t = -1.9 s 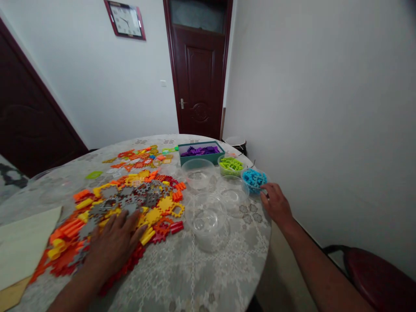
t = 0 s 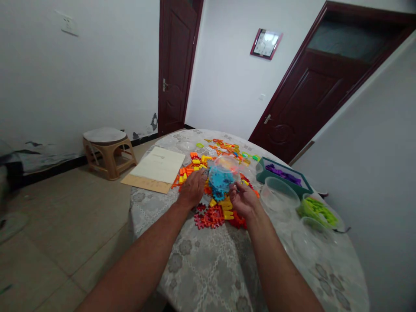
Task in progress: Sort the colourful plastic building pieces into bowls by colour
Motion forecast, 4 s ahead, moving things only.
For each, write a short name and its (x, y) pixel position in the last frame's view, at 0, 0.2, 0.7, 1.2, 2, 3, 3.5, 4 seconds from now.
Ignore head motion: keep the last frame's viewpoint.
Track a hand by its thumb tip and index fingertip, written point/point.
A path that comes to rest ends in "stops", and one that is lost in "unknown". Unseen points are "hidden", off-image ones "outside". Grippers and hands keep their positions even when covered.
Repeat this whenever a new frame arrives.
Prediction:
clear plastic bowl: (223, 174) (249, 167) (409, 266) (367, 266) (375, 263) stops
bunch of blue building pieces: (220, 182) (222, 184) (225, 178) (216, 171) (222, 174) (224, 176) stops
pile of multicoloured building pieces: (213, 195) (213, 195) (213, 195) (209, 185) (217, 189) (217, 191) (213, 184) (212, 186)
left hand: (204, 179)/(208, 173) (210, 182)/(211, 172) (224, 196)/(224, 184) (217, 177)/(211, 165) (234, 187)/(232, 179) (230, 194)/(226, 181) (232, 205)/(233, 199) (235, 203)/(235, 192)
right hand: (234, 181)/(238, 183) (263, 181)/(263, 183) outside (373, 278)/(367, 274) (235, 271)/(233, 270) (229, 250)/(223, 249) (273, 255)/(268, 249) (338, 226)/(331, 221)

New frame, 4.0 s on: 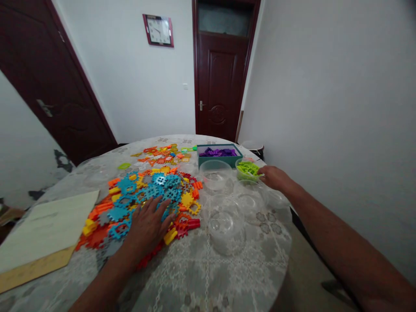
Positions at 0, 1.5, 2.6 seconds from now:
clear plastic bowl: (249, 172) (239, 157) (131, 198)
bunch of lime green building pieces: (248, 169) (240, 154) (134, 207)
pile of multicoloured building pieces: (143, 212) (155, 216) (155, 216)
left hand: (172, 215)/(172, 202) (150, 226)/(152, 215) (93, 223)/(104, 205)
right hand: (262, 177)/(258, 175) (255, 167)/(255, 169) (143, 202)/(148, 201)

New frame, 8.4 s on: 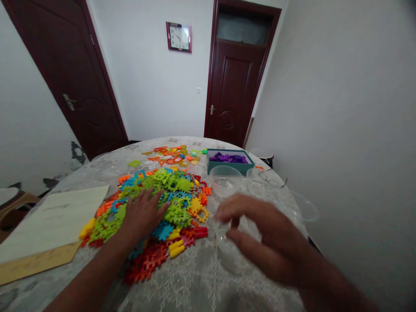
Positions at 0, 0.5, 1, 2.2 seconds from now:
teal cardboard box: (229, 162) (227, 163) (229, 162) (217, 153)
bunch of lime green building pieces: (156, 195) (155, 197) (153, 195) (158, 206)
bunch of purple building pieces: (229, 159) (227, 159) (227, 158) (210, 139)
pile of multicoloured building pieces: (151, 217) (151, 216) (154, 215) (144, 228)
left hand: (167, 203)/(163, 192) (176, 203)/(174, 195) (187, 186)/(185, 187) (129, 257)/(115, 233)
right hand: (236, 210)/(226, 199) (243, 165)/(240, 160) (241, 168)/(240, 167) (229, 157)/(233, 156)

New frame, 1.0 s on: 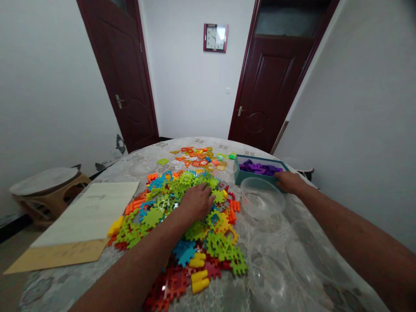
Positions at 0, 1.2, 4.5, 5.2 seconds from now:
teal cardboard box: (261, 172) (260, 165) hidden (275, 150)
bunch of lime green building pieces: (179, 201) (223, 250) stops
bunch of purple building pieces: (260, 168) (255, 147) (182, 215) (182, 215)
left hand: (214, 197)/(211, 196) (150, 273)/(139, 240) (153, 271)/(138, 239) (158, 273)/(152, 240)
right hand: (278, 183)/(275, 181) (278, 174)/(283, 174) unknown

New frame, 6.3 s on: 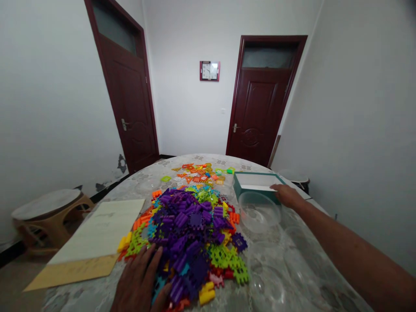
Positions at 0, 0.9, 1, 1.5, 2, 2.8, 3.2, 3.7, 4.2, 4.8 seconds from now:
bunch of purple building pieces: (187, 227) (190, 221) (194, 220) (193, 208) (204, 213) (205, 215) (205, 215) (205, 215) (210, 216) (197, 211)
pile of multicoloured building pieces: (185, 241) (190, 237) (191, 237) (192, 233) (194, 235) (195, 234) (196, 232) (197, 234) (197, 237) (188, 232)
left hand: (165, 281)/(162, 251) (178, 251)/(174, 229) (184, 238)/(179, 220) (217, 222)/(207, 209) (217, 221)/(217, 209) (188, 284)/(196, 248) (186, 268)/(196, 249) (179, 239)/(188, 224) (189, 211)/(188, 198) (213, 278)/(223, 252)
right hand: (277, 191)/(272, 188) (186, 311)/(180, 288) (187, 311)/(183, 286) (191, 304)/(185, 279) (202, 278)/(191, 258) (213, 277)/(201, 265) (214, 275)/(205, 257) (212, 275)/(202, 254) (210, 283)/(197, 265) (228, 307)/(212, 296)

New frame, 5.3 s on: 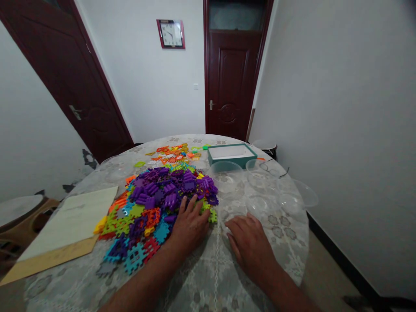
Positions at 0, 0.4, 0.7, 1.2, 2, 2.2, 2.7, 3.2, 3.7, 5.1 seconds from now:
clear plastic bowl: (235, 220) (229, 209) (235, 219) stops
left hand: (206, 222)/(210, 215) (182, 206)/(185, 203) (181, 211)/(186, 201) (189, 220)/(196, 207) (194, 222)/(198, 210) (196, 224)/(198, 210) (198, 225)/(198, 207) (179, 212)/(186, 201) (154, 200)/(155, 192) (158, 236)/(152, 214)
right hand: (233, 235)/(224, 229) (226, 223)/(219, 216) (261, 183)/(255, 177) (258, 172)/(257, 175) (273, 173)/(270, 175) (273, 171)/(271, 174) (276, 187)/(274, 181) (245, 201)/(241, 197) (174, 237)/(167, 221) (178, 238)/(169, 221)

